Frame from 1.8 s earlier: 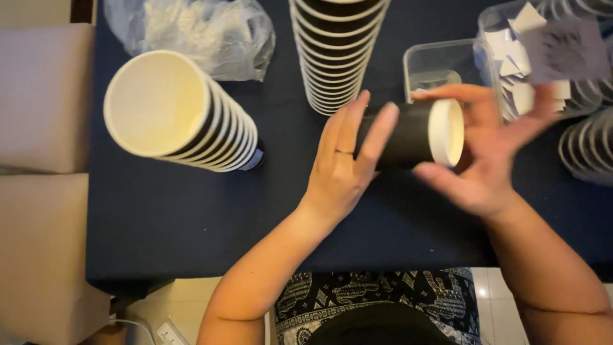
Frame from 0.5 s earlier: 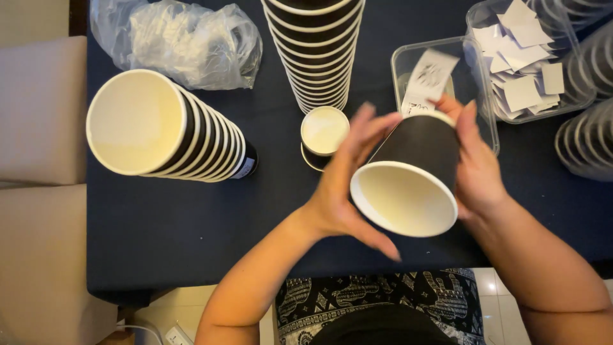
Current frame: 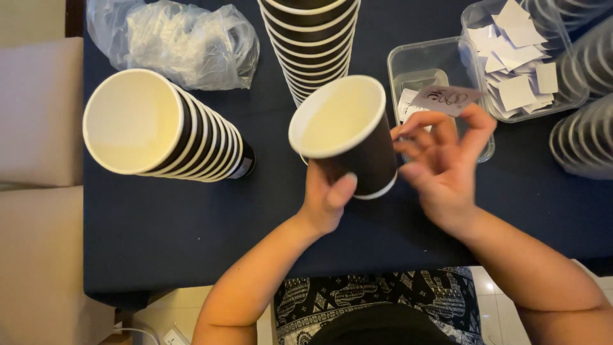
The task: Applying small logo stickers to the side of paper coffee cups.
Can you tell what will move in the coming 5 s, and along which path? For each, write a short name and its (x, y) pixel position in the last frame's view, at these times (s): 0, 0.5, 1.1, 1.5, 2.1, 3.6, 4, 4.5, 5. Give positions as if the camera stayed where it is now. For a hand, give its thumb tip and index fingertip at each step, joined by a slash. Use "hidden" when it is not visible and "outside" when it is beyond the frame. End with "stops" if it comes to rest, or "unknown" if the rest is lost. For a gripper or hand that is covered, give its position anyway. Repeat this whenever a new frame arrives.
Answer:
black paper cup: (349, 136) (396, 157) (393, 158) (387, 157) (386, 152) (20, 109) (92, 104) (124, 116) (124, 116)
white MC logo sticker: (447, 98) (409, 181) (398, 169) (393, 163) (389, 165) (107, 126) (157, 132) hidden hidden
white MC logo sticker: hidden hidden hidden hidden hidden (412, 108) (415, 106) (384, 146) (366, 143)
left hand: (351, 178)/(343, 129) (370, 165)/(363, 121) (386, 167)/(361, 120) (369, 160)/(357, 120) (362, 165)/(347, 120) (131, 116)/outside (179, 119)/outside (389, 153)/(388, 143) (380, 160)/(370, 132)
right hand: (406, 167)/(456, 116) (431, 161)/(434, 169) (407, 153)/(424, 160) (372, 183)/(425, 157) (387, 157)/(434, 170) (412, 136)/(415, 122) (430, 100)/(431, 96) (389, 161)/(395, 141) (389, 159)/(391, 150)

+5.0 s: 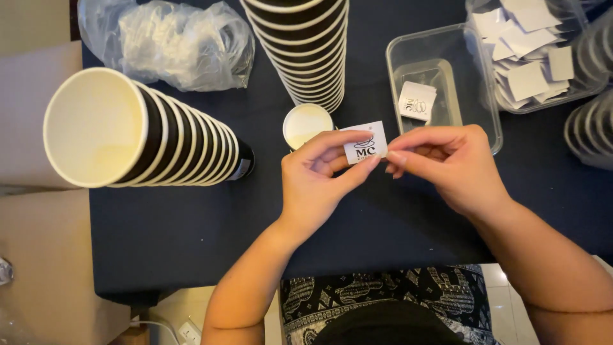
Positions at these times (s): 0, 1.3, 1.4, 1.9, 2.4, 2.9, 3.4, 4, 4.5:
black paper cup: (307, 128) (307, 128) (307, 128) (307, 128) (307, 128) (307, 128) (307, 128) (316, 132) (361, 129)
white MC logo sticker: (364, 143) (364, 148) (364, 148) (365, 148) (372, 145) (364, 138) (379, 150) (431, 100) (477, 183)
left hand: (378, 162)/(367, 133) (376, 169)/(365, 142) (376, 171)/(365, 143) (376, 171)/(365, 143) (384, 169)/(381, 156) (337, 153)/(340, 148) (372, 184)/(365, 167) (335, 133)/(298, 99) (334, 164)/(321, 129)
right hand: (389, 159)/(390, 149) (393, 169)/(393, 169) (393, 169)/(393, 169) (395, 169)/(393, 167) (391, 169)/(393, 168) (526, 60)/(518, 75) (444, 145)/(427, 155) (455, 117)/(454, 118) (508, 179)/(503, 166)

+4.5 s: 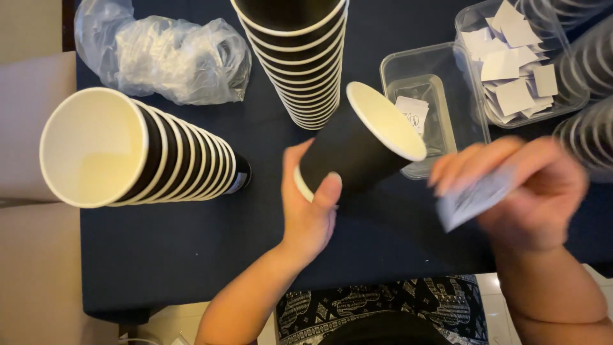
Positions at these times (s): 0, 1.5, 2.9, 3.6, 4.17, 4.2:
black paper cup: (358, 144) (370, 176) (379, 178) stops
white MC logo sticker: (474, 199) (470, 166) (390, 192) (382, 183) (384, 186) (384, 188)
left hand: (334, 180)/(319, 144) (374, 208)/(382, 164) (373, 180)/(368, 146) (366, 168)/(361, 141) (354, 172)/(349, 140) (355, 174)/(349, 140)
right hand: (504, 196)/(499, 184) (513, 175)/(506, 168) (421, 175)/(422, 185) (400, 177)/(418, 158) (379, 179)/(424, 162) (382, 172)/(425, 160)

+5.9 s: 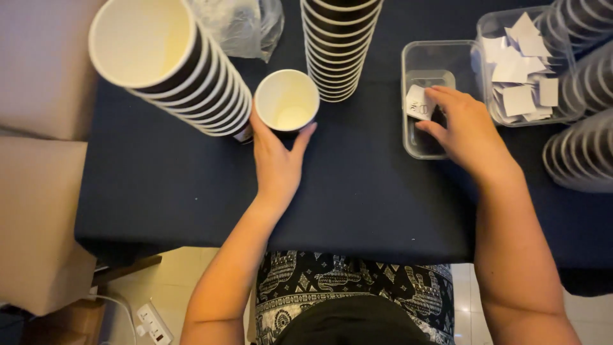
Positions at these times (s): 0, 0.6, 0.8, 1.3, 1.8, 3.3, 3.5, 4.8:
black paper cup: (286, 104) (273, 96) stops
black paper cup: hidden hidden hidden hidden outside (362, 98) stops
short stack of black paper cups: hidden hidden hidden outside outside (357, 114) stops
white MC logo sticker: (324, 134) (295, 117) (295, 117) (295, 117) (295, 117) (295, 117) hidden hidden
white MC logo sticker: hidden hidden hidden hidden hidden (437, 117) (449, 116) (362, 152)
left hand: (312, 126)/(253, 97) (296, 156)/(252, 128) (327, 150)/(280, 114) (373, 26)/outside (379, 28)/outside (391, 185)/(404, 179) (380, 170)/(392, 165) (372, 161)/(358, 148)
right hand: (422, 127)/(427, 91) (431, 134)/(434, 104) (421, 107)/(433, 79) (314, 2)/outside (440, 50)/outside (451, 119)/(442, 88) (464, 120)/(464, 113) (390, 167)/(386, 164)

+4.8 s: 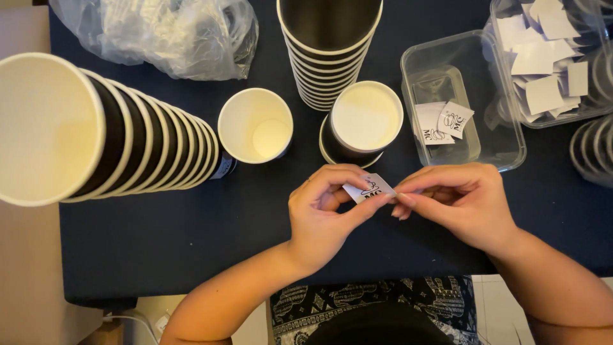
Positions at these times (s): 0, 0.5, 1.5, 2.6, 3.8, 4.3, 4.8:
black paper cup: (363, 122) (363, 122) (363, 122) (363, 122) (361, 123) (512, 123) (381, 214)
short stack of black paper cups: (357, 132) (357, 132) (357, 132) (357, 132) (344, 154) (342, 142) (342, 142)
white MC logo sticker: (369, 189) (368, 189) (380, 191) (401, 213) (350, 75) (374, 214) (395, 331)
left hand: (383, 201)/(364, 188) (384, 204)/(366, 182) (400, 224)/(385, 199) (383, 225)/(376, 213) (370, 169)/(319, 110) (384, 196)/(326, 156) (363, 195)/(394, 179)
right hand: (403, 202)/(399, 198) (404, 204)/(399, 198) (404, 213)/(405, 209) (517, 126)/(480, 142) (320, 162)/(398, 88) (460, 190)/(574, 186) (382, 290)/(447, 321)

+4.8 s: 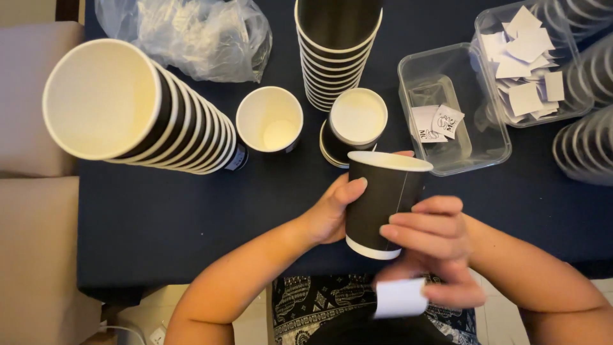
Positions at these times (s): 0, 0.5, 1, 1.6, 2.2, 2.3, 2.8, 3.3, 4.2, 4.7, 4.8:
black paper cup: (385, 203) (399, 202) (394, 186) (392, 174) (391, 177) (391, 177) (392, 180) (388, 175) (400, 180) (345, 198) (288, 181)
white MC logo sticker: (400, 298) (473, 214) (500, 163) (419, 194) (409, 194) (409, 193) (399, 187) (399, 190) (409, 202) hidden hidden
left hand: (370, 181)/(398, 169) (370, 220)/(398, 154) (409, 218)/(398, 167) (403, 211)/(373, 147) (414, 218)/(373, 149) (413, 215)/(374, 149) (386, 183)/(375, 149) (376, 182)/(363, 142) (391, 200)/(373, 149) (307, 179)/(365, 168) (313, 183)/(344, 158)
right hand: (388, 265)/(448, 283) (449, 217)/(478, 208) (511, 167)/(503, 155) (427, 187)/(440, 187) (414, 191)/(429, 188) (413, 191)/(429, 188) (404, 182)/(451, 170) (394, 184)/(439, 172) (394, 195)/(451, 212) (530, 93)/(541, 108) (519, 82)/(525, 91)

